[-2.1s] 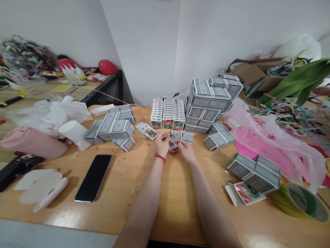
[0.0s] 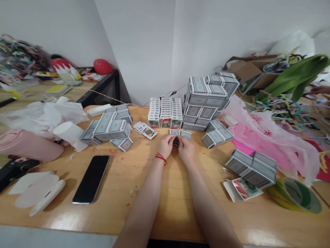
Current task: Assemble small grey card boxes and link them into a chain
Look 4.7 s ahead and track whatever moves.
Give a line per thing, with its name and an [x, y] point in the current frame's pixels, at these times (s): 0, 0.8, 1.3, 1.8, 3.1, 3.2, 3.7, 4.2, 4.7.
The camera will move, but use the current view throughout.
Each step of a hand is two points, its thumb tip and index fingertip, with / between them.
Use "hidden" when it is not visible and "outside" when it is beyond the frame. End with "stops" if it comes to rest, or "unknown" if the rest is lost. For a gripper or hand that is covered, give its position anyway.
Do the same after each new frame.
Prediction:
folded grey playing-card piece: [176, 142] [178, 141] [178, 141] [175, 142] [176, 141] [176, 140] [179, 143] [181, 142] [187, 136]
left hand: [173, 139]/[177, 137] [172, 143]/[179, 136] [175, 140]/[177, 135] [171, 137]/[172, 135] [172, 135]/[173, 133] [171, 134]/[174, 134] [176, 140]/[179, 140] [178, 141]/[181, 138] [179, 142]/[181, 133]
right hand: [181, 141]/[177, 137] [184, 141]/[179, 136] [182, 138]/[179, 136] [176, 140]/[175, 136] [180, 137]/[178, 135] [182, 137]/[180, 134] [181, 137]/[179, 135] [186, 135]/[185, 133] [196, 135]/[196, 132]

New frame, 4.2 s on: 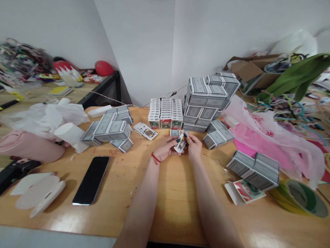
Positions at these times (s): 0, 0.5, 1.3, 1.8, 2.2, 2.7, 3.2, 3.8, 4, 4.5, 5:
folded grey playing-card piece: [181, 143] [188, 137] [180, 135] [181, 139] [180, 143] [185, 144] [184, 144] [175, 140] stops
left hand: [178, 142]/[181, 138] [179, 143]/[181, 134] [178, 140]/[176, 131] [178, 142]/[180, 131] [180, 141]/[179, 131] [181, 142]/[183, 134] [185, 145]/[185, 144] [173, 136]/[174, 137] [172, 135]/[174, 133] [168, 136]/[174, 134] [169, 137]/[175, 135]
right hand: [187, 136]/[185, 134] [197, 136]/[196, 133] [187, 135]/[184, 134] [186, 136]/[181, 133] [184, 137]/[178, 131] [189, 136]/[184, 134] unknown

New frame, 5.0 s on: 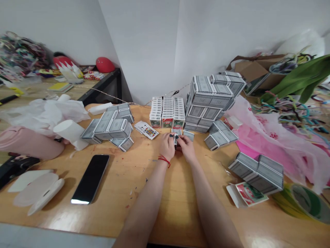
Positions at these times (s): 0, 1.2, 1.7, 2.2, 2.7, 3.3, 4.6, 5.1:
folded grey playing-card piece: [176, 141] [175, 145] [176, 145] [177, 144] [185, 138] [181, 139] stops
left hand: [171, 137]/[177, 135] [170, 134]/[180, 136] [172, 134]/[182, 136] [170, 133]/[181, 134] [180, 139]/[182, 136] [176, 139]/[179, 135] [180, 147]/[181, 137] [181, 147]/[180, 135]
right hand: [178, 138]/[177, 138] [177, 138]/[176, 138] [176, 139]/[177, 137] [177, 139]/[181, 136] [179, 140]/[190, 132] [176, 143]/[184, 131] stops

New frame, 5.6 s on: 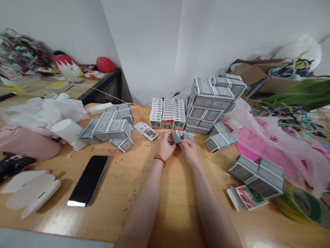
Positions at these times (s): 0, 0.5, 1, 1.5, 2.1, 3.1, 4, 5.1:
folded grey playing-card piece: [177, 137] [177, 138] [179, 138] [179, 137] [179, 139] [181, 139] [188, 137] [191, 137]
black face playing card: [148, 132] [148, 132] [148, 132] [148, 132] [148, 132] [148, 132] [148, 132] [169, 137]
left hand: [175, 145]/[173, 133] [174, 145]/[175, 134] [174, 145]/[177, 133] [175, 145]/[178, 133] [180, 139]/[179, 138] [179, 139]/[178, 144] [167, 139]/[162, 130] [162, 136]/[164, 131]
right hand: [181, 139]/[177, 138] [182, 140]/[179, 138] [184, 140]/[182, 135] [181, 142]/[181, 134] [184, 139]/[182, 143] [186, 137]/[185, 136] [183, 141]/[190, 133] [180, 139]/[177, 136]

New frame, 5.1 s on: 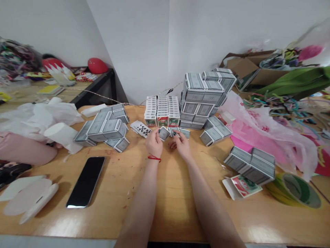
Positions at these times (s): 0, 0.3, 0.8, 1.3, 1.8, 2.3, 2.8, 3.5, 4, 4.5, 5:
black face playing card: [164, 134] [168, 137] [170, 143] [171, 142] [177, 142] [178, 140] [177, 143] [172, 139] stops
ten of clubs playing card: [142, 130] [142, 130] [143, 129] [144, 129] [175, 132] [176, 135] stops
left hand: [157, 133]/[159, 129] [160, 133]/[160, 129] [150, 136]/[149, 130] [141, 133]/[141, 128] [172, 137]/[174, 134] [170, 138]/[173, 139] [167, 138]/[169, 132] [169, 136]/[168, 133] [170, 136]/[170, 138] [169, 136]/[171, 134] [168, 135]/[169, 134]
right hand: [175, 135]/[173, 133] [176, 134]/[173, 140] [173, 140]/[172, 138] [173, 139]/[174, 133] [179, 137]/[178, 132] [181, 134]/[181, 130] [178, 136]/[180, 134] stops

